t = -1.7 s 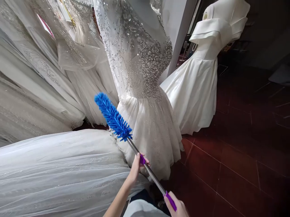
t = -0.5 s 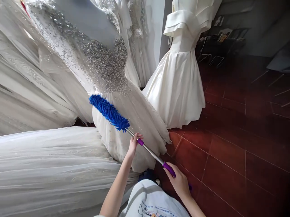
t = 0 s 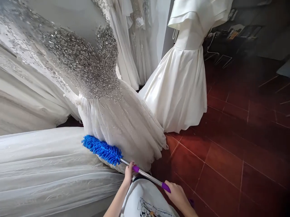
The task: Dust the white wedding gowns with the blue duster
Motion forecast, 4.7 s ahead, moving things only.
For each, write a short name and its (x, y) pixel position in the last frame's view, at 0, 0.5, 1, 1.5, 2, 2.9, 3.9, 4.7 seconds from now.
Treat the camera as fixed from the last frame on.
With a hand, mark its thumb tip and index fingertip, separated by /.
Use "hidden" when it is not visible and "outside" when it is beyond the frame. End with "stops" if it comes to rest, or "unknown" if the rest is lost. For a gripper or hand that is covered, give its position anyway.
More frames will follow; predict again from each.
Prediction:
blue duster with purple and metal handle: (127, 163) (125, 162) (140, 139) (164, 178) (147, 133) (160, 152) (177, 141) (186, 117)
left hand: (133, 161)/(134, 164) (130, 155)/(130, 160) (141, 134)/(143, 136) (160, 166)/(164, 169) (152, 127)/(153, 131) (157, 142)/(162, 146) unknown
right hand: (166, 188)/(164, 189) (168, 169)/(166, 169) (178, 152)/(177, 152) (195, 156)/(193, 156) (180, 142)/(181, 143) (179, 129)/(177, 128) (193, 118)/(190, 119) (207, 105)/(205, 107)

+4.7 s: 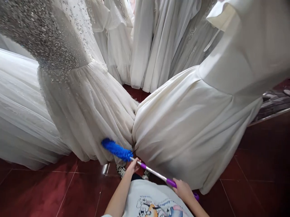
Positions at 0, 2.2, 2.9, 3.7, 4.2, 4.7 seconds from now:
blue duster with purple and metal handle: (135, 161) (135, 112) (155, 111) (161, 95) (133, 108) (147, 106)
right hand: (175, 185)/(172, 182) (136, 134)/(133, 139) (143, 144)/(144, 144) (133, 117)/(130, 120) (121, 125)/(116, 127) (121, 128)/(120, 128)

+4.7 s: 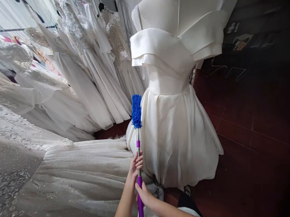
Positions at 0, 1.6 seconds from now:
blue duster with purple and metal handle: (138, 137) (185, 187)
left hand: (138, 152)/(141, 152) (203, 192)/(208, 198)
right hand: (136, 184)/(135, 185) outside

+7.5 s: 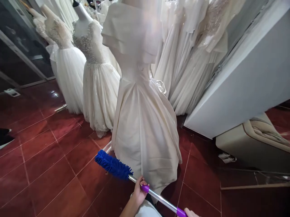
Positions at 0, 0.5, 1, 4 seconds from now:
blue duster with purple and metal handle: (137, 182) (136, 137) (123, 168) (201, 144)
left hand: (143, 173)/(142, 178) (135, 130)/(140, 135) (122, 161)/(127, 166) (212, 155)/(208, 156)

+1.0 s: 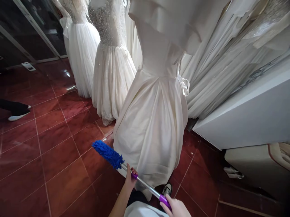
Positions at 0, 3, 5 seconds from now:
blue duster with purple and metal handle: (128, 171) (222, 165) (202, 106)
left hand: (128, 163)/(132, 169) (234, 183)/(229, 182) unknown
right hand: (164, 199)/(164, 199) (236, 210)/(222, 209) (204, 106)/(198, 110)

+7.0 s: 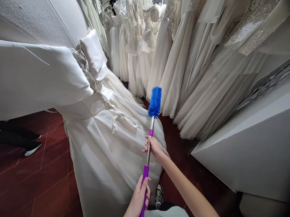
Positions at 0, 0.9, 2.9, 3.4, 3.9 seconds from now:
blue duster with purple and metal handle: (152, 127) (163, 146) outside (99, 204) outside
left hand: (146, 176)/(149, 179) (156, 190)/(158, 188) unknown

